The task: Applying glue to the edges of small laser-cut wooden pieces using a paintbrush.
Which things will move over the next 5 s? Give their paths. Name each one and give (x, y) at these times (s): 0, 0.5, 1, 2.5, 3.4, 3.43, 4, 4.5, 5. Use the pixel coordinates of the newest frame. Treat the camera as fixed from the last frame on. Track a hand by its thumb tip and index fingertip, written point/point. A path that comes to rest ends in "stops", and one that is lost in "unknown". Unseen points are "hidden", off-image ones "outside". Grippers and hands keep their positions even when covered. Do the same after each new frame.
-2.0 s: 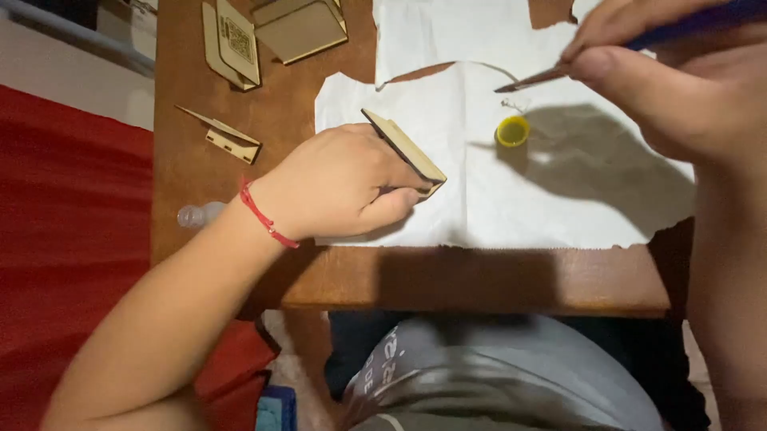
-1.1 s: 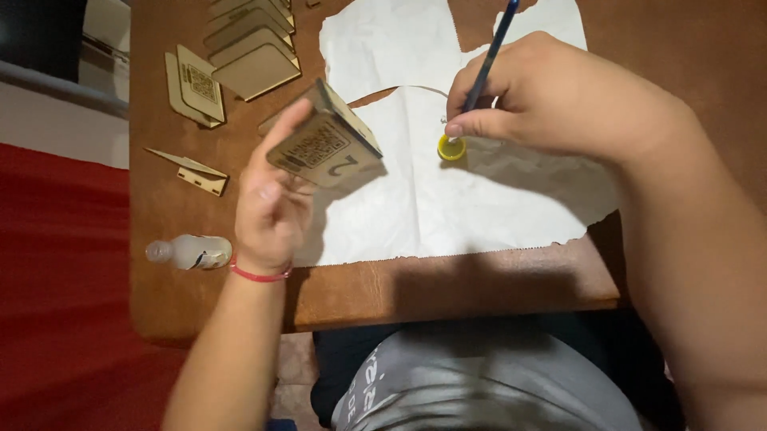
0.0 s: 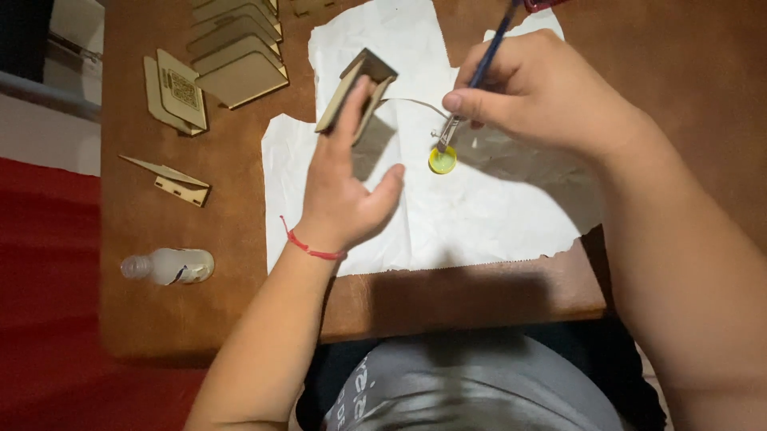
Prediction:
wooden holder with QR code and number 2: (357, 93) (319, 119) (351, 165) (363, 181) (366, 191) (365, 191) (365, 202) stops
blue paintbrush: (485, 62) (522, 24) (489, 142) (499, 195) (515, 164) (518, 176) (509, 146) (526, 99) (521, 102)
left hand: (398, 167)/(366, 79) (242, 120)/(276, 131) (266, 120)/(350, 103) (284, 130)/(365, 136) (283, 133)/(371, 146) (282, 131)/(367, 143) (281, 135)/(364, 150) (278, 134)/(363, 146) (284, 132)/(369, 149)
right hand: (449, 101)/(461, 109) (493, 15)/(506, 39) (436, 150)/(428, 132) (404, 208)/(402, 201) (444, 168)/(431, 149) (444, 180)/(428, 154) (438, 149)/(431, 157) (447, 109)/(445, 114) (430, 103)/(427, 109)

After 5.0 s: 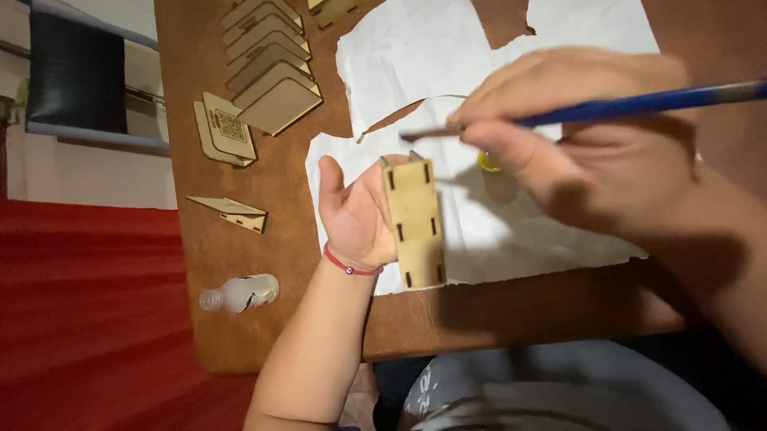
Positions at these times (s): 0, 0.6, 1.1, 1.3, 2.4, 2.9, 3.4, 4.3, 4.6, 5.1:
wooden holder with QR code and number 2: (413, 220) (401, 210) (384, 137) (382, 140) (398, 170) (393, 185) (386, 187) (396, 194) (395, 192) (371, 148)
blue paintbrush: (587, 111) (588, 177) (506, 81) (495, 98) (565, 121) (550, 160) (553, 212) (550, 234) (553, 277) (509, 87)
left hand: (324, 163)/(412, 168) (305, 160)/(398, 152) (301, 163)/(358, 99) (301, 165)/(358, 100) (315, 155)/(384, 112) (307, 155)/(388, 121) (299, 157)/(376, 128) (299, 159)/(390, 127) (304, 159)/(393, 133) (271, 156)/(351, 98)
right hand: (470, 129)/(468, 134) (480, 199)/(476, 203) (483, 146)/(493, 146) (478, 151)/(487, 149) (488, 158)/(484, 142) (467, 190)/(461, 186) (457, 238)/(457, 225) (461, 272)/(444, 260) (450, 279)/(437, 268) (477, 142)/(488, 139)

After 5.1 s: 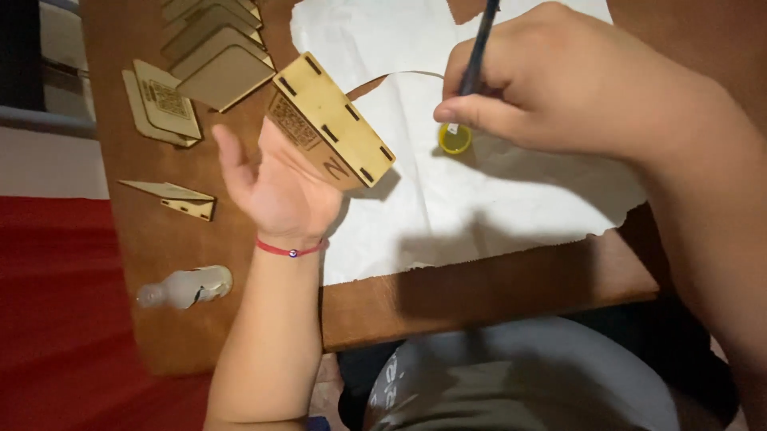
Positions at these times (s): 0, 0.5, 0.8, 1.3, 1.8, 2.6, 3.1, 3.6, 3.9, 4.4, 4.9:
wooden holder with QR code and number 2: (332, 122) (332, 126) (333, 127) (335, 128) (347, 136) (356, 153) (364, 163) (355, 161) (349, 163) (350, 165) (366, 171)
blue paintbrush: (477, 57) (455, 71) (475, 59) (495, 36) (506, 24) (518, 187) (513, 166) (517, 153) (529, 142) (524, 155) (524, 191)
left hand: (217, 128)/(308, 65) (223, 129)/(303, 81) (224, 129)/(305, 74) (225, 128)/(310, 66) (243, 124)/(326, 68) (249, 126)/(342, 83) (258, 130)/(355, 92) (245, 129)/(344, 93) (243, 130)/(336, 93) (247, 130)/(339, 99) (256, 129)/(362, 93)
right hand: (445, 115)/(455, 114) (440, 140)/(462, 136) (446, 96)/(451, 108) (476, 32)/(480, 51) outside/(492, 44) (421, 207)/(408, 192) (419, 201)/(415, 196) (422, 214)/(430, 211) (431, 226)/(439, 219) (430, 222)/(439, 223) (465, 218)/(433, 222)

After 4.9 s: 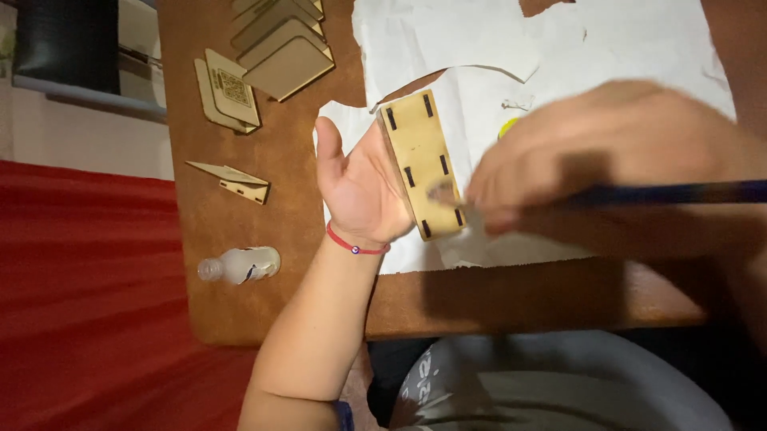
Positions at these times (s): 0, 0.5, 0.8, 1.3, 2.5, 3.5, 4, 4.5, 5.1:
wooden holder with QR code and number 2: (422, 165) (425, 172) (422, 164) (424, 166) (430, 184) (439, 187) (442, 194) (436, 196) (430, 194)
blue paintbrush: (611, 195) (610, 161) (612, 165) (609, 185) (607, 137) (636, 133) (622, 153) (614, 137) (630, 110)
left hand: (320, 119)/(424, 86) (322, 122)/(421, 108) (321, 120)/(421, 93) (322, 120)/(423, 89) (328, 124)/(435, 121) (339, 124)/(451, 127) (342, 127)/(466, 135) (332, 125)/(451, 135) (324, 121)/(442, 133)
right hand: (547, 218)/(500, 220) (483, 216)/(491, 209) (498, 213)/(491, 207) (497, 256)/(489, 249) (513, 198)/(509, 186) (512, 150)/(503, 144) (503, 186)/(510, 150) (503, 175)/(500, 176) (518, 190)/(511, 197)

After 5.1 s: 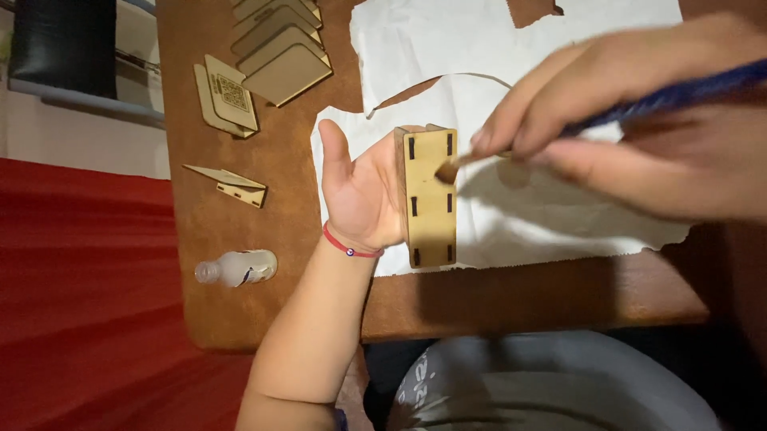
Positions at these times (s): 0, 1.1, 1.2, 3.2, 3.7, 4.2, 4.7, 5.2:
blue paintbrush: (611, 115) (622, 87) (623, 69) hidden hidden hidden (634, 53) (649, 51)
left hand: (324, 126)/(438, 138) (322, 125)/(441, 140) (320, 125)/(442, 133) (321, 123)/(446, 129) (323, 120)/(445, 121) (329, 125)/(458, 137) (323, 126)/(454, 132) (323, 127)/(452, 129)
right hand: (509, 190)/(503, 197) (539, 134)/(549, 136) (554, 109)/(571, 111) unknown

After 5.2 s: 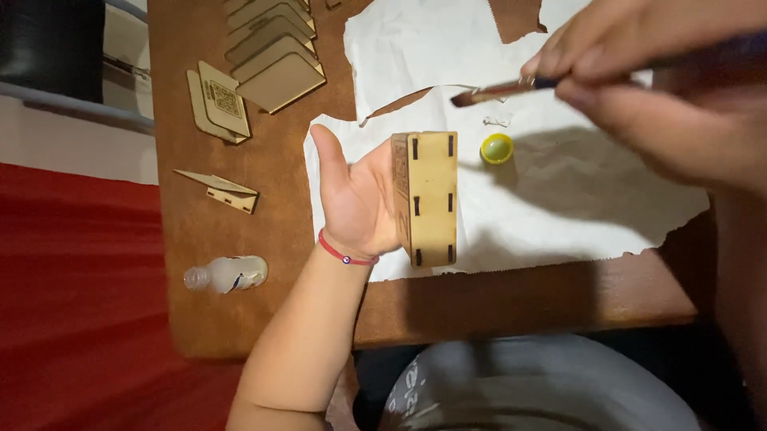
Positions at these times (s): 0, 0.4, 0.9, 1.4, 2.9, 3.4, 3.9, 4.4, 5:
wooden holder with QR code and number 2: (427, 199) (414, 184) (409, 181) (419, 186) (393, 112) outside (388, 3) outside outside
blue paintbrush: (623, 69) (584, 204) (578, 219) (570, 257) outside outside outside outside outside
left hand: (315, 134)/(441, 138) (299, 131)/(422, 115) (296, 128)/(420, 96) (303, 129)/(426, 109) (266, 150)/(381, 74) (229, 51)/outside (462, 217)/(453, 62) outside outside
right hand: (557, 90)/(576, 70) (511, 223)/(499, 211) (512, 231)/(489, 229) (562, 266)/(492, 269) outside outside outside outside outside

